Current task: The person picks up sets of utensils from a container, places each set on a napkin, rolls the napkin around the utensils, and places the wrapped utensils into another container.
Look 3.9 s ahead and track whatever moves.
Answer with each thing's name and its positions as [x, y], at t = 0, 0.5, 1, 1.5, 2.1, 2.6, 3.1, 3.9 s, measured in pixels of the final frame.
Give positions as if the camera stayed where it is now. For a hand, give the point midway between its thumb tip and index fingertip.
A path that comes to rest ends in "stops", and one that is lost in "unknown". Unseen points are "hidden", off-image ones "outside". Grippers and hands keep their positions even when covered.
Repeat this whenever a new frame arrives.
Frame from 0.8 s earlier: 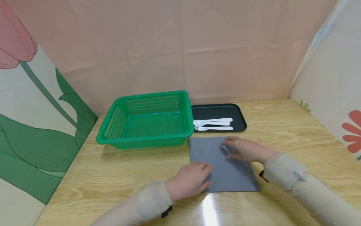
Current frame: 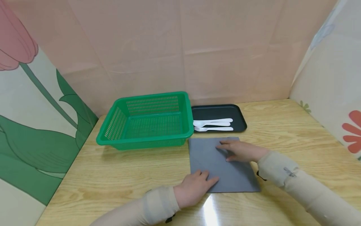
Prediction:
left hand: [219, 185] [218, 186] [217, 186] [215, 185] [214, 184] stops
right hand: [228, 154] [228, 154] [228, 154] [228, 155] [229, 156] [231, 156] [232, 157] [234, 159]

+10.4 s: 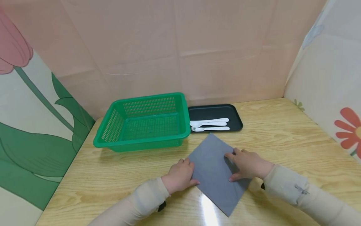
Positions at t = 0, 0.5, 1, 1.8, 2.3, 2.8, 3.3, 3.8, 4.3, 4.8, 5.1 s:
right hand: [234, 169] [234, 168] [234, 166] [234, 159] [234, 152] [233, 146] [231, 140] [231, 138] [229, 136] [230, 133] [230, 132]

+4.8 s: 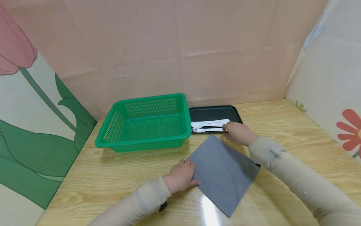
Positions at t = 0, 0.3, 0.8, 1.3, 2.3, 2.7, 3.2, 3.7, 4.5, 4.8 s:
right hand: [231, 134] [231, 133] [230, 132] [227, 130] [223, 130] stops

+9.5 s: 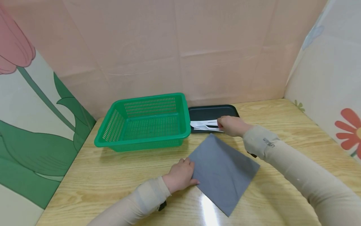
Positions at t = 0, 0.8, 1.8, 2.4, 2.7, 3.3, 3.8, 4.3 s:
white plastic fork: [214, 129] [214, 131] [215, 134] [216, 135] [216, 135] [217, 137] [217, 138] [218, 140]
right hand: [227, 130] [228, 133] [229, 135] [229, 136] [229, 137] [230, 139] [229, 140] [229, 142]

